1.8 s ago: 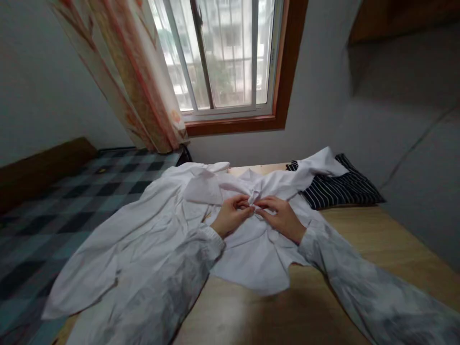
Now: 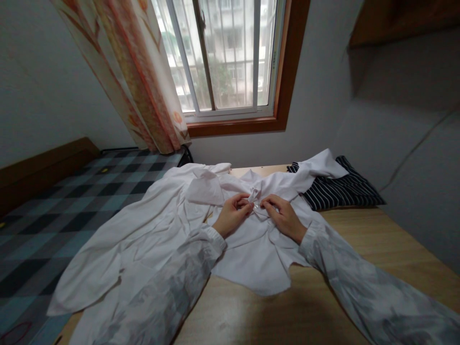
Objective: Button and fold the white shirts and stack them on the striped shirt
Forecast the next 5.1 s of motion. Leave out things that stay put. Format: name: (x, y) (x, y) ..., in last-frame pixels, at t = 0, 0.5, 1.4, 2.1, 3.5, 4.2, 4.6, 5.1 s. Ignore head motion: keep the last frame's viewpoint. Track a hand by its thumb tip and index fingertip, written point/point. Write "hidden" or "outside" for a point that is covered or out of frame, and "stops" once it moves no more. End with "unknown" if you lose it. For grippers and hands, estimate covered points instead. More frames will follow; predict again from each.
white button-up shirt: (257, 216) (258, 216) (255, 192) (254, 187) stops
left hand: (256, 205)/(252, 199) (215, 180)/(205, 169) (203, 158)/(197, 153) (243, 207)/(239, 207) (254, 199)/(255, 200) (253, 196)/(253, 195) (255, 194)/(256, 194) (256, 190)/(256, 196)
right hand: (263, 203)/(261, 209) (297, 175)/(300, 162) (306, 152)/(311, 147) (266, 209)/(268, 212) (259, 199)/(259, 200) (257, 196)/(256, 198) (258, 191)/(258, 191) (256, 193)/(256, 193)

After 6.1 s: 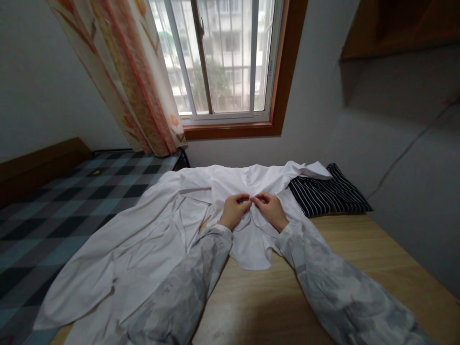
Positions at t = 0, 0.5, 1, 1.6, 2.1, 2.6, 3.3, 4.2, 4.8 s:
white button-up shirt: (250, 192) (250, 192) (250, 191) (250, 192) (250, 192) (250, 192) (249, 193) (249, 201) (248, 203)
left hand: (253, 201)/(252, 199) (252, 198)/(251, 201) (252, 201)/(251, 200) (252, 199)/(252, 200) (251, 200)/(251, 205) (250, 198)/(248, 204) (249, 198)/(246, 204) (242, 229)/(241, 227) (240, 230)/(241, 230)
right hand: (253, 198)/(253, 200) (254, 199)/(253, 200) (255, 198)/(253, 199) (255, 198)/(253, 199) (254, 199)/(252, 202) (255, 202)/(251, 205) (251, 204)/(250, 207) (268, 230)/(265, 228) (257, 225)/(256, 224)

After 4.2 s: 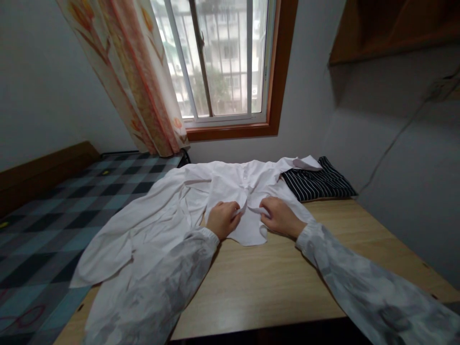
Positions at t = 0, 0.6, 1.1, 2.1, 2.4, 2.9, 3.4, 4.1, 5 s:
right hand: (264, 214)/(261, 212) (253, 209)/(252, 209) (246, 211)/(244, 209) (247, 211)/(247, 210) (247, 211)/(245, 210) (247, 212)/(247, 210) (247, 212)/(248, 211) (248, 212)/(247, 214) (250, 213)/(249, 216)

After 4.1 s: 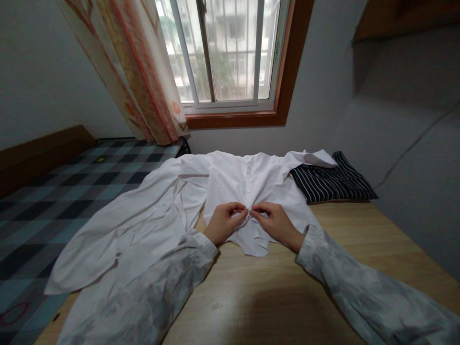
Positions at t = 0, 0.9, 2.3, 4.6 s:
white button-up shirt: (249, 190) (249, 190) (250, 191) (246, 205)
left hand: (250, 212)/(249, 213) (247, 212)/(247, 213) (206, 232)/(209, 231) (187, 159)/(185, 163)
right hand: (250, 213)/(249, 215) (252, 214)/(251, 217) (302, 224)/(294, 223) (308, 161)/(313, 167)

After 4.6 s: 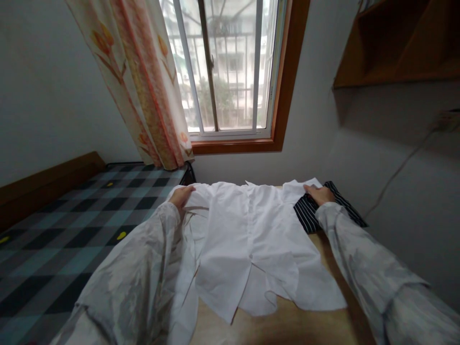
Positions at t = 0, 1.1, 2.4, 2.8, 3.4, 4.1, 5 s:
left hand: (197, 189)/(195, 192) (173, 187)/(166, 188) (150, 205)/(137, 207) (165, 208)/(161, 203) (227, 211)/(221, 207) (242, 212)/(235, 211) (248, 209)/(242, 207)
right hand: (306, 189)/(311, 194) (363, 189)/(363, 184) (338, 185)/(340, 188) unknown

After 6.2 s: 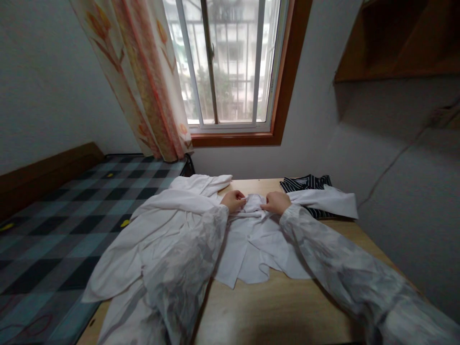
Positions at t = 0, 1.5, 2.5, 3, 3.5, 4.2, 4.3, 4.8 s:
left hand: (245, 201)/(244, 201) (239, 189)/(236, 189) (244, 190)/(241, 192) unknown

